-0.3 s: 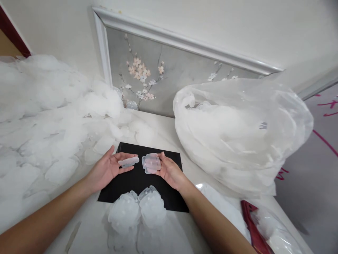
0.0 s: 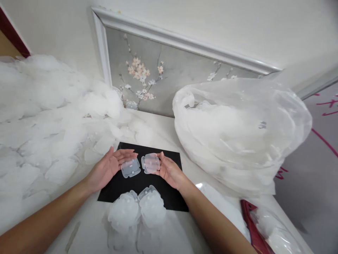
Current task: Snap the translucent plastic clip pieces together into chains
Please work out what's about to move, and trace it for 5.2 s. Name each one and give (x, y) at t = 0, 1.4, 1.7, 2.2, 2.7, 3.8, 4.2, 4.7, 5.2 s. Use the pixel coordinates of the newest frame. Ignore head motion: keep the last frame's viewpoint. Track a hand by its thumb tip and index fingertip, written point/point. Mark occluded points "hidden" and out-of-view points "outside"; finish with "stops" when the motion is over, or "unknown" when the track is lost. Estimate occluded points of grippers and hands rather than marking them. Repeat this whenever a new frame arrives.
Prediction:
translucent plastic clip piece: hidden (107, 147) (112, 152) (128, 163) (130, 163) (128, 168) (129, 167) (130, 173) hidden
translucent plastic clip piece: hidden (144, 138) (145, 145) (148, 164) (148, 165) (149, 167) (148, 167) (148, 173) hidden
left hand: (115, 144)/(133, 152) (104, 151)/(106, 138) (116, 152)/(114, 150) (122, 149)/(130, 155) (120, 146)/(130, 155) (114, 148)/(125, 163) (124, 160)/(125, 163) (129, 169)/(128, 173) (112, 157)/(111, 158)
right hand: (161, 150)/(150, 156) (143, 140)/(144, 136) (146, 144)/(149, 143) (157, 155)/(149, 156) (156, 158)/(152, 158) (162, 168)/(157, 165) (156, 162)/(153, 162) (148, 171)/(149, 173) (147, 159)/(145, 159)

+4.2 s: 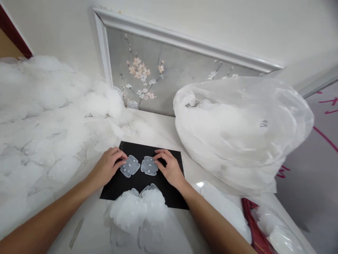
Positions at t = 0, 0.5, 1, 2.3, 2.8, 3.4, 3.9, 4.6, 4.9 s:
translucent plastic clip piece: hidden hidden hidden (129, 159) (129, 160) (130, 161) (129, 162) (135, 174) (136, 176)
translucent plastic clip piece: hidden hidden hidden (150, 159) (156, 166) (157, 165) (154, 160) (154, 169) (153, 171)
left hand: (125, 159)/(126, 162) (131, 167)/(129, 172) (113, 156)/(112, 157) (125, 153)/(130, 150) (124, 151)/(131, 151) (124, 152)/(131, 152) (123, 150)/(132, 152) (124, 165)/(133, 162) (134, 172)/(132, 170)
right hand: (157, 160)/(154, 161) (149, 169)/(150, 171) (148, 158)/(146, 157) (157, 155)/(155, 155) (159, 160)/(156, 155) (168, 147)/(155, 152) (156, 161)/(160, 159) (165, 160)/(158, 156) (155, 167)/(153, 157)

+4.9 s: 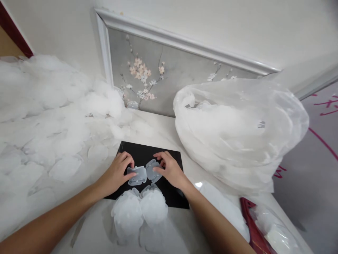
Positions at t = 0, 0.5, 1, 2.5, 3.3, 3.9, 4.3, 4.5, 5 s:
translucent plastic clip piece: (137, 176) (130, 202) hidden hidden hidden hidden hidden hidden hidden
translucent plastic clip piece: (154, 170) (148, 199) hidden hidden hidden hidden hidden hidden hidden
translucent plastic clip piece: hidden hidden hidden (130, 158) (130, 158) (130, 159) (128, 155) (129, 158) (132, 181)
translucent plastic clip piece: hidden hidden hidden (152, 158) (152, 158) (152, 156) (152, 155) (151, 156) (156, 177)
left hand: (135, 171)/(132, 170) (131, 251)/(137, 239) (98, 155)/(99, 146) (130, 157)/(129, 145) (118, 170)/(130, 142) (125, 167)/(130, 142) (129, 152)/(131, 154) (131, 155)/(132, 151) (134, 183)/(141, 172)
right hand: (155, 166)/(153, 157) (156, 240)/(150, 221) (147, 138)/(146, 133) (157, 162)/(155, 150) (163, 166)/(154, 150) (157, 154)/(157, 157) (158, 154)/(157, 154) (159, 154)/(157, 154) (156, 171)/(156, 171)

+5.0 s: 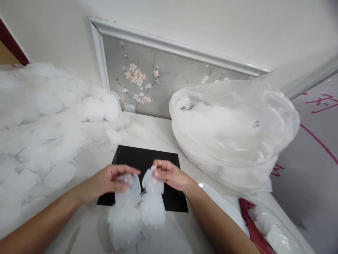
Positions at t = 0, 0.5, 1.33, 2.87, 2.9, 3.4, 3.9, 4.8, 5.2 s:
translucent plastic clip piece: hidden hidden (122, 156) (126, 168) (126, 168) (128, 169) (130, 185) hidden hidden
translucent plastic clip piece: hidden hidden (147, 162) (149, 159) (149, 159) (148, 161) (152, 176) hidden hidden
translucent plastic clip piece: hidden hidden (127, 159) (127, 154) (127, 154) (127, 154) (127, 154) (118, 155) (126, 165)
translucent plastic clip piece: hidden hidden hidden hidden hidden hidden hidden (131, 153) (148, 163)
left hand: (131, 189)/(138, 177) (115, 152)/(118, 145) (118, 155)/(121, 150) unknown
right hand: (153, 176)/(153, 175) (140, 152)/(138, 148) (150, 158)/(149, 156) (159, 150)/(150, 154) (160, 149)/(150, 154) (161, 151)/(150, 155) (155, 189)/(149, 182) (136, 154)/(139, 157) (155, 159)/(155, 157)

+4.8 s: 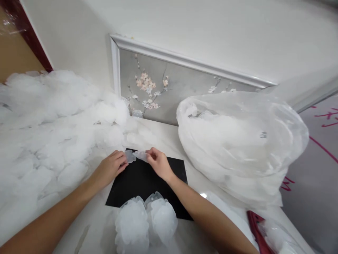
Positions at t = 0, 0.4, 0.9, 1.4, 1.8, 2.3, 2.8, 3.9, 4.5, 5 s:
translucent plastic clip piece: (129, 157) (136, 167) (137, 167) (136, 166) (136, 167) (136, 158) (143, 171) hidden hidden hidden
translucent plastic clip piece: (141, 155) (157, 166) (158, 166) (157, 166) (157, 166) (158, 165) (156, 175) hidden hidden hidden
stacked bunch of translucent clip pieces: (145, 222) (145, 222) (145, 222) (145, 222) (145, 222) (145, 222) (145, 222) (144, 223) (223, 129) hidden
left hand: (132, 165)/(128, 169) (138, 168)/(136, 160) (133, 154)/(138, 157) (127, 150)/(137, 156) (127, 150)/(138, 156) (123, 147)/(137, 152) (130, 153)/(138, 160) (135, 239)/(141, 212) (226, 133)/(215, 123) (222, 106)/(217, 104)
right hand: (145, 156)/(148, 160) (163, 163)/(163, 161) (168, 157)/(161, 160) (168, 158)/(162, 160) (168, 158)/(162, 161) (171, 155)/(162, 158) (165, 162)/(160, 164) (157, 243)/(150, 197) unknown

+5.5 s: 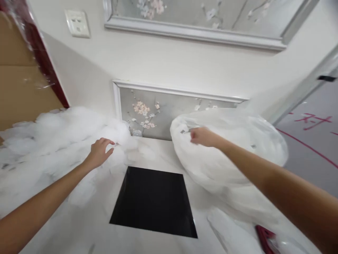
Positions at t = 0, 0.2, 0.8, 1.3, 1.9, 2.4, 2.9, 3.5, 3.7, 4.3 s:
handful of loose translucent clip pieces: hidden (112, 158) (108, 158) (127, 157) (134, 165) (141, 162) stops
translucent plastic clip piece: hidden hidden hidden hidden (131, 190) (134, 188) (151, 193) (148, 186) (151, 189) (151, 189)
translucent plastic clip piece: hidden hidden hidden hidden (146, 179) (147, 182) (167, 185) (167, 187) stops
left hand: (116, 148)/(116, 146) (99, 159)/(95, 149) (95, 155)/(91, 150) (109, 157)/(114, 155) (106, 157)/(99, 149) (132, 187)/(135, 187) (151, 186)/(151, 187) (147, 185)/(148, 180) (151, 196)/(151, 199) (151, 187)/(148, 189)
right hand: (195, 142)/(197, 140) (216, 135)/(216, 135) (103, 168)/(106, 152) (137, 157)/(134, 152) (155, 176)/(151, 170) (148, 185)/(151, 182) (170, 181)/(168, 181) (175, 175)/(167, 181) stops

